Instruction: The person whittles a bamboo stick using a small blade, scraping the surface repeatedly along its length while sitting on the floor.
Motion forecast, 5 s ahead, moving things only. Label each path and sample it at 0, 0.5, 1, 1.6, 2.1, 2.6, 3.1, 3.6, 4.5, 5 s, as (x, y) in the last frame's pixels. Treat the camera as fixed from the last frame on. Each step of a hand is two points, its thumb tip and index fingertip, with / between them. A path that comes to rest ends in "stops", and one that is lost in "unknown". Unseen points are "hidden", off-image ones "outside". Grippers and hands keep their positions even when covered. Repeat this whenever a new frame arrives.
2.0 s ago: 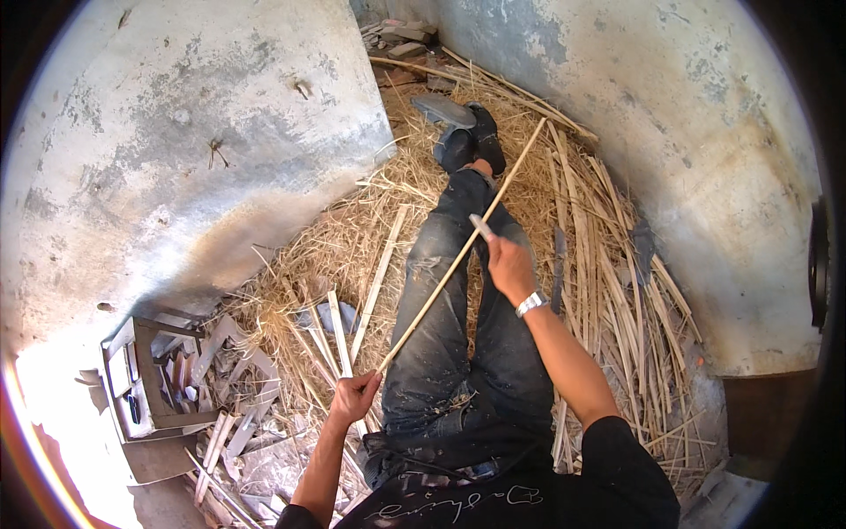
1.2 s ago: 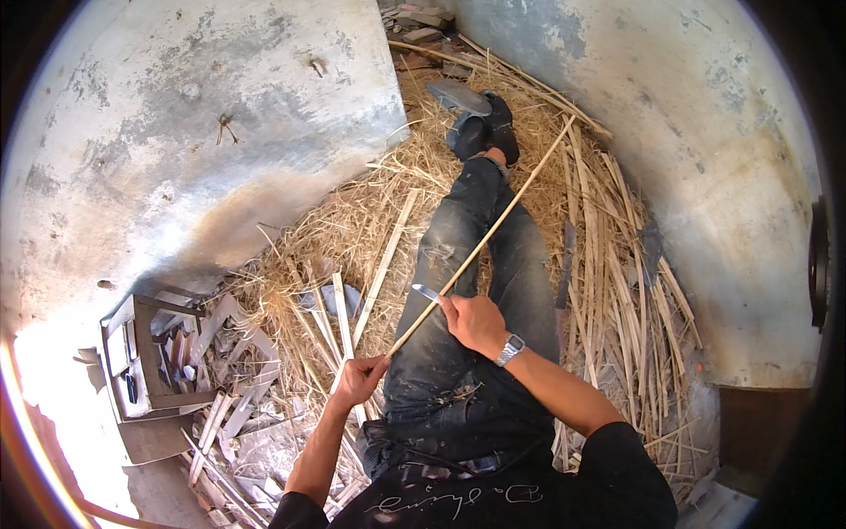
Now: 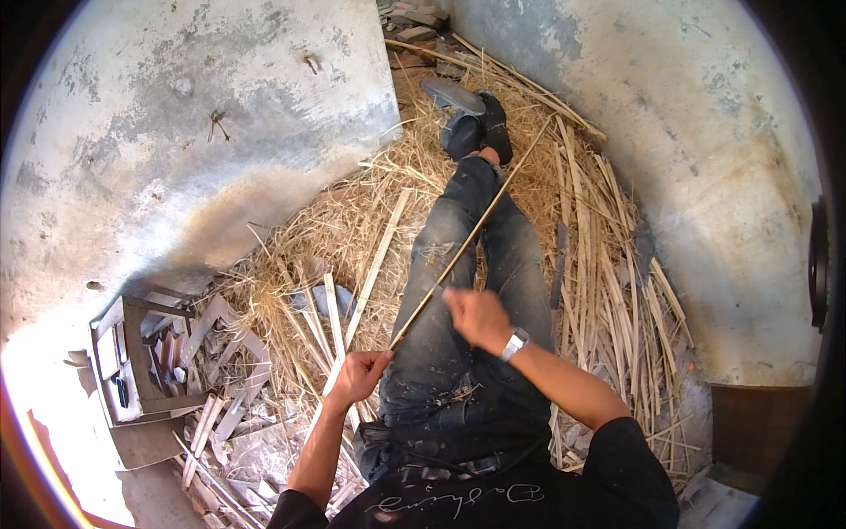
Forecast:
long bamboo stick: (468, 241) (467, 239) (470, 237) (471, 238) (471, 236) (476, 232) (472, 235) (475, 235) (479, 228) (501, 235)
small knife with pink handle: (446, 294) (441, 302) (440, 294) (447, 280) (445, 285) (432, 317) (440, 311) (454, 292) (590, 253) (442, 302)
left hand: (388, 355)/(384, 372) (396, 351)/(391, 358) (404, 349)/(397, 357) (408, 348)/(398, 356) (407, 348)/(398, 356) (408, 346)/(397, 353) (404, 340)/(397, 354) (409, 340)/(398, 358) (407, 341)/(402, 342) (418, 346)/(410, 350)
right hand: (449, 295)/(461, 308) (447, 298)/(458, 313) (443, 303)/(453, 318) (450, 288)/(458, 307) (451, 287)/(460, 304) (442, 311)/(454, 326) (442, 312)/(452, 326) (445, 303)/(460, 318) (563, 267)/(577, 253) (434, 315)/(444, 306)

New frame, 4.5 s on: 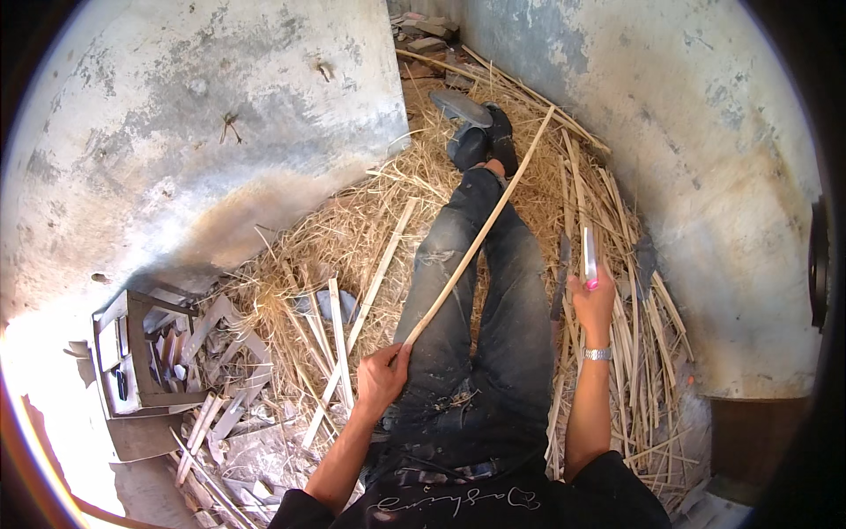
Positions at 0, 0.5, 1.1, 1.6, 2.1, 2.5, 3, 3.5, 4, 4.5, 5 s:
long bamboo stick: (481, 238) (502, 246) (502, 234) (513, 235) (507, 160) (339, 181) (430, 323) (427, 330) (427, 335) stops
small knife with pink handle: (590, 264) (443, 310) (487, 314) (446, 323) (481, 295) (496, 298) (470, 311) (451, 320) (460, 304) (459, 307) (451, 322)
left hand: (408, 347)/(403, 347) (418, 351)/(410, 355) (418, 349)/(408, 353) (423, 352)/(414, 355) (458, 331)/(453, 315) (404, 325)/(374, 300) (413, 350)/(415, 348) (416, 348)/(424, 359) (417, 358)/(419, 360) (418, 364)/(416, 362) (413, 365)/(423, 370)
right hand: (563, 278)/(577, 265) (435, 322)/(445, 314) (471, 325)/(476, 308) (441, 334)/(449, 327) (452, 311)/(452, 295) (491, 311)/(485, 301) (539, 265)/(536, 274) (451, 324)/(466, 332) (446, 312)/(475, 324) (459, 302)/(486, 308) (452, 322)/(477, 330)

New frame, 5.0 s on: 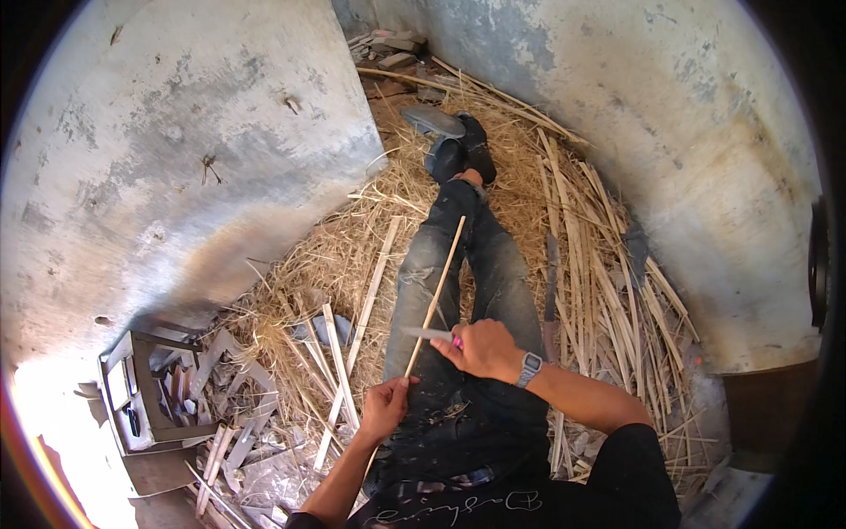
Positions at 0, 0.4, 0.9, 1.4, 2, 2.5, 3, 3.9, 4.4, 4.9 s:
long bamboo stick: (415, 354) (415, 360) (422, 351) (429, 342) (414, 327) (426, 340) (357, 324) (395, 349) (397, 364) (410, 348)
small knife with pink handle: (439, 336) (463, 268) (493, 223) (473, 229) (426, 318) (551, 118) (514, 161) (413, 279) (560, 45) (411, 325)
left hand: (407, 381)/(418, 385) (407, 396)/(418, 401) (404, 406)/(419, 403) (414, 389)/(437, 389) (397, 358)/(413, 387) (391, 388)/(399, 421) (352, 373)/(395, 368) (400, 381)/(395, 329) (398, 416)/(415, 379) (405, 399)/(408, 351)
right hand: (438, 336)/(466, 341) (453, 294)/(481, 309) (497, 236)/(511, 263) (445, 254)/(436, 282) (423, 344)/(463, 327) (551, 135)/(565, 186) (552, 230)/(551, 268) (423, 291)/(468, 276) (558, 56)/(561, 89) (420, 339)/(459, 323)

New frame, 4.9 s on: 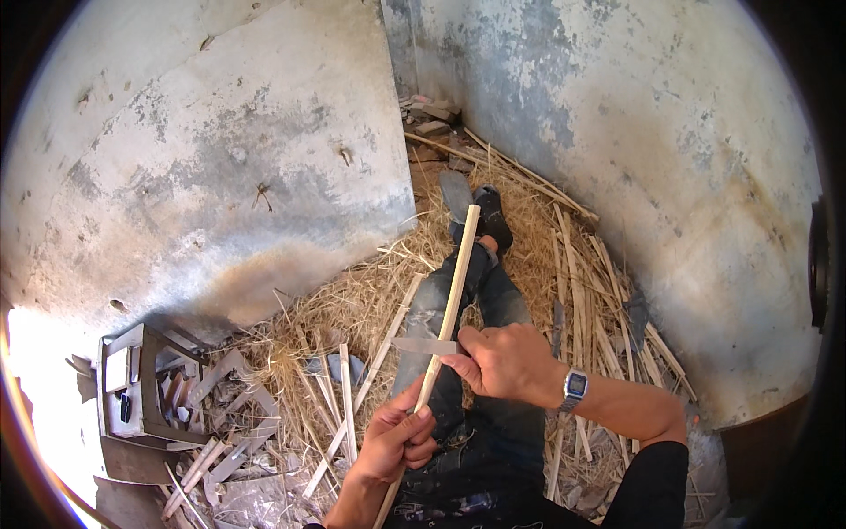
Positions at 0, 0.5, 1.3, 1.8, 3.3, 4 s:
long bamboo stick: (435, 368) (431, 374) (419, 378) (425, 379) (451, 389) (440, 382)
small knife with pink handle: (439, 346) (491, 287) (563, 194) (501, 246) (504, 245) (453, 369)
left hand: (426, 409)/(432, 371) (402, 405)/(427, 416) (397, 414)/(392, 439) (401, 414)/(393, 439) (416, 425)/(452, 436) (416, 415)/(453, 406)
right hand: (446, 357)/(477, 350) (537, 227)/(538, 251) (566, 201)/(571, 236) (524, 263)/(518, 278) (523, 255)/(530, 278) (471, 367)/(489, 373)

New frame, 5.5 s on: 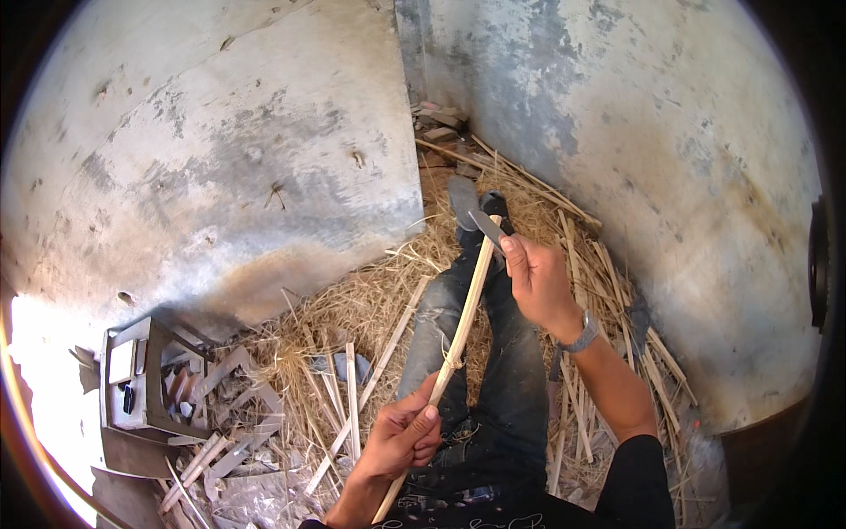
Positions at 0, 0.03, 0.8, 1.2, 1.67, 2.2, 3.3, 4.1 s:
long bamboo stick: (447, 370) (445, 371) (447, 367) (452, 372) (421, 361) (447, 361) (440, 373) (448, 374)
small knife with pink handle: (494, 233) (488, 237) (489, 304) (473, 345) (593, 268) (476, 304) (476, 287) (497, 218)
left hand: (431, 407)/(437, 372) (431, 407)/(437, 372) (427, 404)/(437, 369) (440, 403)/(442, 370) (402, 388)/(427, 367) (423, 387)/(419, 418) (417, 393)/(415, 426) (425, 394)/(451, 406)
right hand: (495, 254)/(501, 272) (494, 254)/(500, 272) (486, 326)/(487, 341) (451, 369)/(457, 352) (567, 280)/(577, 288) (497, 306)/(502, 317) (489, 301)/(492, 308) (503, 244)/(521, 267)

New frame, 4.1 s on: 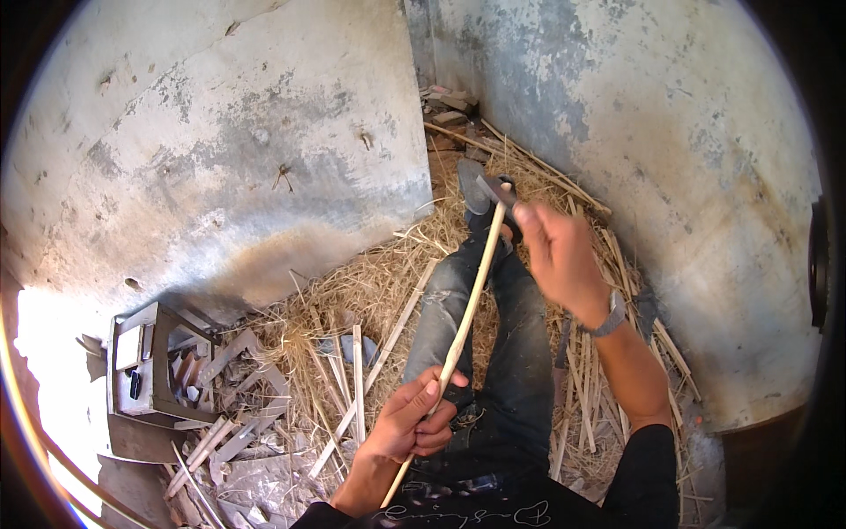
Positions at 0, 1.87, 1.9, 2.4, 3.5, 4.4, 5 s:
long bamboo stick: (453, 356) (430, 333) (433, 331) (463, 314) (381, 346) (386, 352) (390, 356)
small knife with pink handle: (505, 198) (493, 326) (497, 325) (521, 361) (512, 353) stops
left hand: (430, 376)/(456, 388) (430, 339)/(438, 340) (431, 339)/(439, 340) (449, 343)/(458, 341) (375, 372)/(390, 368) unknown
right hand: (511, 224)/(529, 248) (472, 342)/(482, 346) (476, 340)/(483, 342) (512, 369)/(515, 363) (504, 361)/(506, 364) stops

